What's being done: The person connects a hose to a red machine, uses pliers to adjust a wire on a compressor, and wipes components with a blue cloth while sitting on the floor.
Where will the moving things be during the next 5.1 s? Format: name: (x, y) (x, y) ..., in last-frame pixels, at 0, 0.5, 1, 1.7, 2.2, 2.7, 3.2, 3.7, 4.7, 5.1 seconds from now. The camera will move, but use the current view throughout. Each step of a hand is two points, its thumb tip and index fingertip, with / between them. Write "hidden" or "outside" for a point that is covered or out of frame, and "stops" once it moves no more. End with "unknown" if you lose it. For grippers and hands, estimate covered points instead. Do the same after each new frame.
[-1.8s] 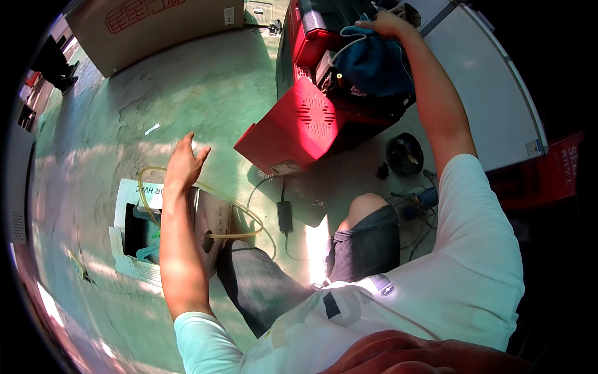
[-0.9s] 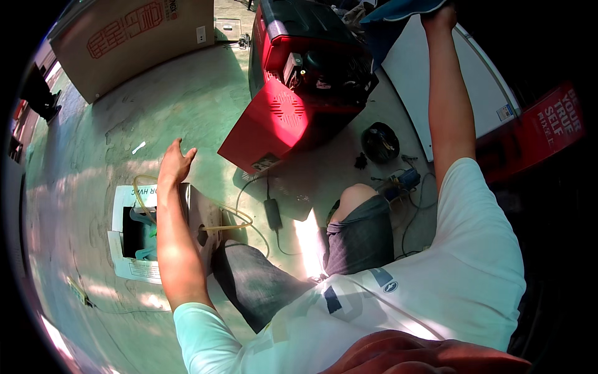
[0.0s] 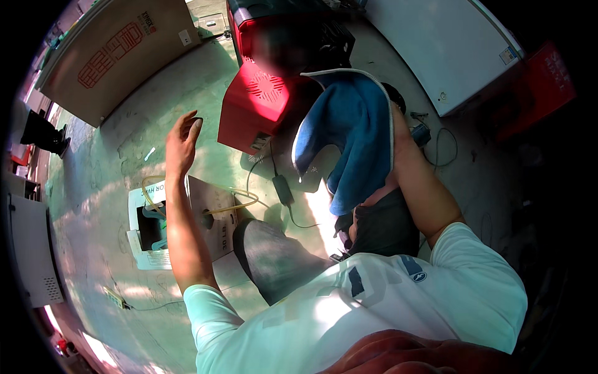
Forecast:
blue cloth with white edge: (353, 131) (326, 153) (322, 142) (287, 38) outside (266, 8) (255, 22) hidden hidden (251, 10)
left hand: (202, 122)/(198, 112) (292, 131)/(301, 123) (252, 151)/(254, 119) outside (199, 9)/outside (219, 59)/(214, 52) (162, 172)/(158, 168) (170, 164)/(165, 165) stops
right hand: (373, 85)/(347, 87) (351, 117)/(321, 125) (380, 120)/(371, 113) outside outside (299, 12)/(298, 4) (270, 9)/outside (328, 167)/(313, 152) (306, 205)/(303, 191) (306, 209)/(300, 193)

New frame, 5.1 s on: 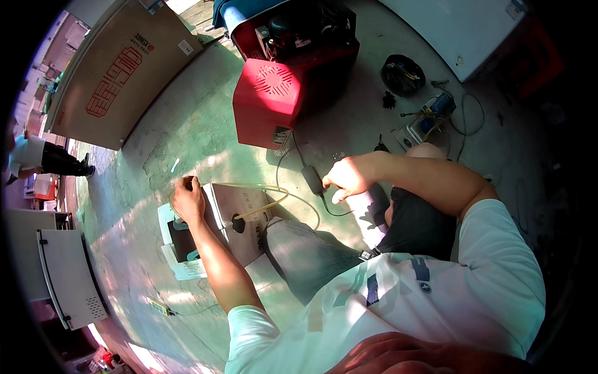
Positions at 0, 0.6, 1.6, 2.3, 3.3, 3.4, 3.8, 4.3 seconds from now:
right hand: (337, 201)/(328, 185) (228, 8)/(224, 2) (215, 5)/(218, 4) (213, 9)/(216, 4) (400, 217)/(391, 197) (405, 229)/(396, 211) (394, 225)/(387, 206) (368, 197)/(361, 183)

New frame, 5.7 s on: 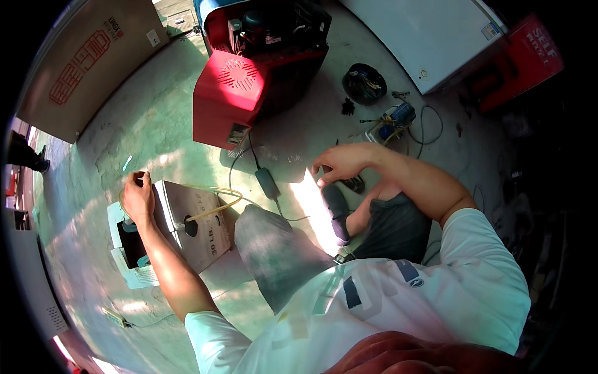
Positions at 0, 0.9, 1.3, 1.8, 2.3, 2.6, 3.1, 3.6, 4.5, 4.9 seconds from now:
left hand: (145, 173)/(141, 175) (147, 171)/(142, 172) (147, 171)/(141, 174) (146, 171)/(141, 173) (146, 170)/(140, 170) (147, 169)/(142, 171) (148, 170)/(143, 171) (148, 171)/(144, 173) (136, 170)/(131, 172) (135, 162)/(128, 165)
right hand: (322, 185)/(316, 173) (295, 43)/(293, 40) (293, 37)/(290, 36) (292, 38)/(291, 35) (289, 36)/(284, 37) (291, 38)/(287, 42) (254, 56)/(253, 61) (280, 214)/(269, 199) (465, 121)/(459, 118) (400, 270)/(403, 270)

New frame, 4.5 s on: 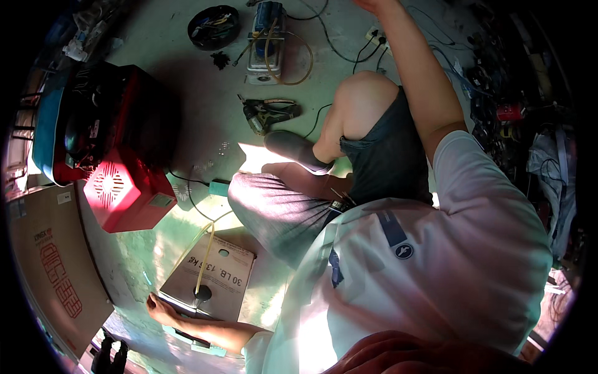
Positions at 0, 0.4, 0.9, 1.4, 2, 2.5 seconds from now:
right hand: outside (403, 140)/(405, 137) (385, 83)/(385, 84) (187, 108)/(183, 101) (163, 135)/(159, 123) (158, 126)/(151, 116)

